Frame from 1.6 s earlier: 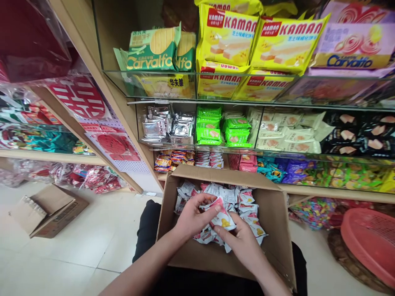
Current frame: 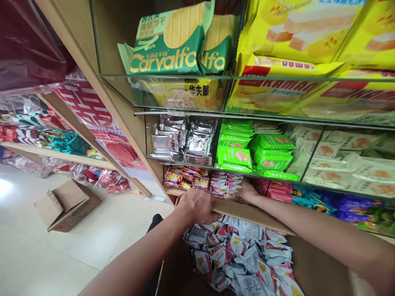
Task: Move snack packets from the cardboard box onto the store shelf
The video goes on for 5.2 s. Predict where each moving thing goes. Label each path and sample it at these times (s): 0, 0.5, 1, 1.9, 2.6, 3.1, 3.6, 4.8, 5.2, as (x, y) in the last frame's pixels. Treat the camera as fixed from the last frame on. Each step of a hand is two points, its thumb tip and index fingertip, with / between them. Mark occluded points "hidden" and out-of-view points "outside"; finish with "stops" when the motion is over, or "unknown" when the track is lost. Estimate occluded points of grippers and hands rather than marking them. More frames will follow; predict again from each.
open cardboard box of snacks: (250, 255) (251, 254) (251, 266) (251, 292) outside outside outside (249, 264) (251, 256)
white and pink snack packet: hidden hidden hidden hidden (256, 289) (254, 295) outside (236, 190) (231, 189)
left hand: (221, 215)/(212, 205) (219, 217)/(212, 205) (223, 215)/(213, 205) (222, 223)/(215, 204) (249, 264)/(241, 274) (241, 261)/(232, 280) (240, 260)/(230, 281) (223, 218)/(217, 207) (223, 215)/(217, 206)
right hand: (233, 194)/(239, 184) (231, 190)/(239, 182) (241, 196)/(240, 188) (267, 274)/(263, 273) (272, 271)/(265, 272) (275, 275)/(267, 286) (277, 280)/(266, 285) (239, 190)/(239, 187) (232, 191)/(234, 187)

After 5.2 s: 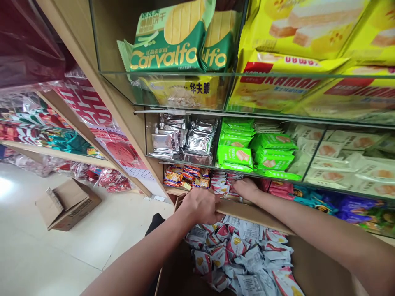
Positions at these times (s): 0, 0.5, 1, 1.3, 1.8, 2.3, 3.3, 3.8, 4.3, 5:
open cardboard box of snacks: (252, 257) (252, 259) (249, 253) (250, 256) (250, 274) outside outside outside outside (247, 265)
white and pink snack packet: hidden hidden hidden hidden hidden hidden outside outside (288, 272) (239, 191)
left hand: (223, 215)/(218, 206) (224, 217)/(217, 206) (222, 215)/(216, 205) (222, 214)/(217, 205) (222, 216)/(215, 205) (224, 225)/(225, 204) (246, 270)/(242, 288) (242, 260)/(244, 276) (252, 244)/(260, 220) (231, 225)/(233, 208)
right hand: (232, 190)/(235, 187) (233, 192)/(235, 186) (215, 188)/(216, 184) (213, 190)/(216, 186) (247, 293)/(240, 278) outside/(245, 274) (296, 292)/(266, 272) outside/(259, 270) (288, 287)/(282, 259) (245, 194)/(237, 186)

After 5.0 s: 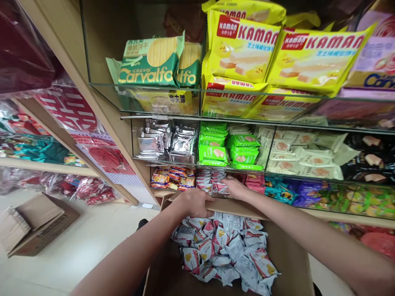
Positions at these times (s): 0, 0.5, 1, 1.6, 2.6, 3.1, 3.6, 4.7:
open cardboard box of snacks: (227, 250) (230, 241) (231, 242) (231, 253) (230, 269) (233, 275) (233, 275) (228, 246)
white and pink snack packet: hidden hidden hidden hidden (250, 252) (242, 263) (237, 264) (211, 186)
left hand: (213, 216)/(215, 203) (213, 214)/(216, 201) (214, 214)/(214, 204) (215, 216)/(215, 201) (223, 213)/(224, 200) (236, 238)/(225, 256) (228, 243)/(221, 263) (204, 212)/(204, 203)
right hand: (227, 191)/(219, 184) (221, 190)/(221, 186) (219, 189)/(222, 185) (263, 260)/(247, 244) (258, 259)/(254, 247) (252, 246)/(245, 245) (251, 242)/(237, 238) (212, 189)/(210, 186)

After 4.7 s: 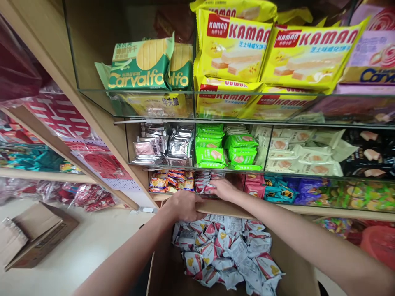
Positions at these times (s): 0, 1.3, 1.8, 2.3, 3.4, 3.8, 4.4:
open cardboard box of snacks: (230, 251) (223, 258) (216, 243) (229, 259) (238, 284) (240, 291) (240, 291)
white and pink snack packet: hidden hidden hidden hidden hidden (257, 283) (253, 274)
left hand: (205, 216)/(205, 206) (207, 214)/(204, 207) (204, 213)/(201, 206) (207, 215)/(203, 205) (210, 221)/(212, 201) (253, 273)/(246, 257) (251, 285)/(235, 235)

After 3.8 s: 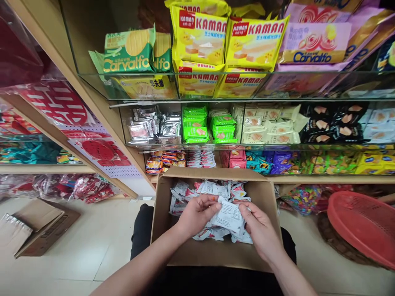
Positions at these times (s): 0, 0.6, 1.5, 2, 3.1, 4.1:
open cardboard box of snacks: (215, 220) (215, 220) (211, 222) (207, 209) (211, 209) (213, 218)
white and pink snack packet: (228, 216) (224, 208) (225, 169) hidden hidden hidden
left hand: (223, 207)/(222, 202) (219, 209)/(212, 187) (188, 177)/(187, 176) (188, 178)/(185, 176) (189, 177)/(184, 175) (186, 176)/(186, 169)
right hand: (240, 206)/(233, 203) (237, 214)/(242, 197) (230, 164)/(226, 165) (219, 162)/(218, 166) (212, 161)/(215, 160) (234, 198)/(233, 196)

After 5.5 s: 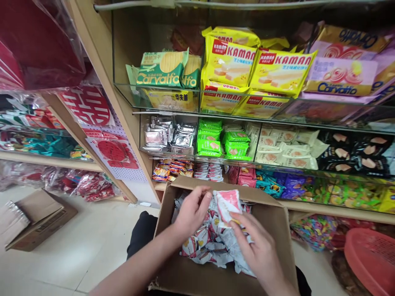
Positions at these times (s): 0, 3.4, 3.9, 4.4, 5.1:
open cardboard box of snacks: (222, 242) (221, 217) (218, 219) (219, 226) (220, 240)
left hand: (208, 194)/(211, 195) (199, 190)/(190, 186) (199, 192)/(186, 190) (198, 191)/(185, 190) (199, 190)/(188, 186)

